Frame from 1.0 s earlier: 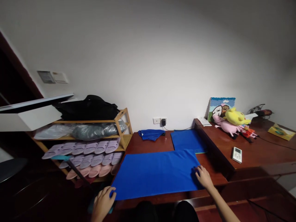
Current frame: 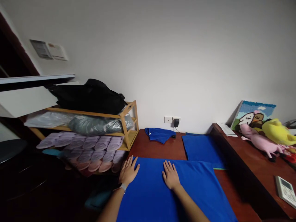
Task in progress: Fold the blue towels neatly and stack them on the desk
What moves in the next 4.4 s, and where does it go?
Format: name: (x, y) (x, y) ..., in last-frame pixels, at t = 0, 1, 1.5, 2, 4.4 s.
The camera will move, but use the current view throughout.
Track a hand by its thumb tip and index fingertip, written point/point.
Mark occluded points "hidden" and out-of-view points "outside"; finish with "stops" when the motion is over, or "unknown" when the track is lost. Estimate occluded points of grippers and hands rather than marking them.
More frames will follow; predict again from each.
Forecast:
left hand: (138, 165)/(136, 157) (137, 163)/(135, 156) (137, 163)/(135, 156) (136, 164)/(134, 156) outside
right hand: (162, 171)/(163, 162) (208, 169)/(208, 162) (222, 163)/(221, 165) (212, 143)/(212, 144) unknown

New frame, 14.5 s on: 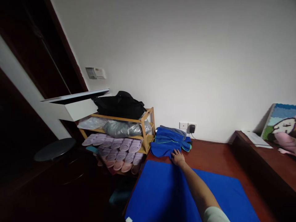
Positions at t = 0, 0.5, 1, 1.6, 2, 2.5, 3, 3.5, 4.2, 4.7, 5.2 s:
right hand: (172, 158)/(171, 153) (200, 184)/(197, 178) (231, 204)/(226, 193) (168, 177)/(168, 168) (208, 178)/(209, 170) (232, 183)/(230, 176) (171, 174)/(171, 165) (224, 182)/(225, 174) (238, 186)/(239, 178) (168, 179)/(169, 169) (228, 184)/(232, 177)

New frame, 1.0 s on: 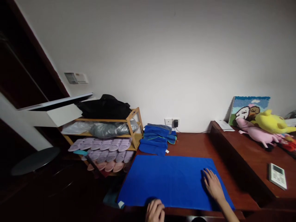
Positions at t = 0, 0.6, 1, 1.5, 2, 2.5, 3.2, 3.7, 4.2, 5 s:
right hand: (203, 177)/(201, 171) (154, 166)/(155, 160) (188, 162)/(190, 156) (206, 163)/(206, 158) (156, 163)/(157, 156) (201, 163)/(202, 157) (211, 164)/(212, 159) (154, 168)/(156, 160) (204, 164)/(207, 159) (182, 172)/(182, 164)

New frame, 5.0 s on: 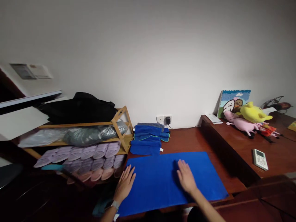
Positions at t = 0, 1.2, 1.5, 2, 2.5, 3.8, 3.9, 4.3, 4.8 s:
left hand: (134, 175)/(134, 167) (135, 187)/(135, 176) (135, 187)/(135, 176) unknown

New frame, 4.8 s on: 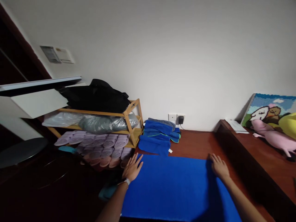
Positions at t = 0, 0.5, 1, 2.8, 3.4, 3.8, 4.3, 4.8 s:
large blue towel: (178, 186) (178, 186) (178, 186) (174, 187) (162, 194) (146, 190) (148, 188) (143, 190)
left hand: (142, 162)/(142, 155) (141, 162)/(142, 155) (141, 161)/(140, 154) outside (156, 215)/(156, 216) (117, 207)/(119, 209) unknown
right hand: (211, 164)/(209, 156) (168, 166)/(169, 157) (219, 168)/(221, 161) (225, 166)/(221, 166) (168, 145)/(166, 143) (139, 155)/(134, 154) (136, 158)/(134, 157) (149, 148)/(149, 149)

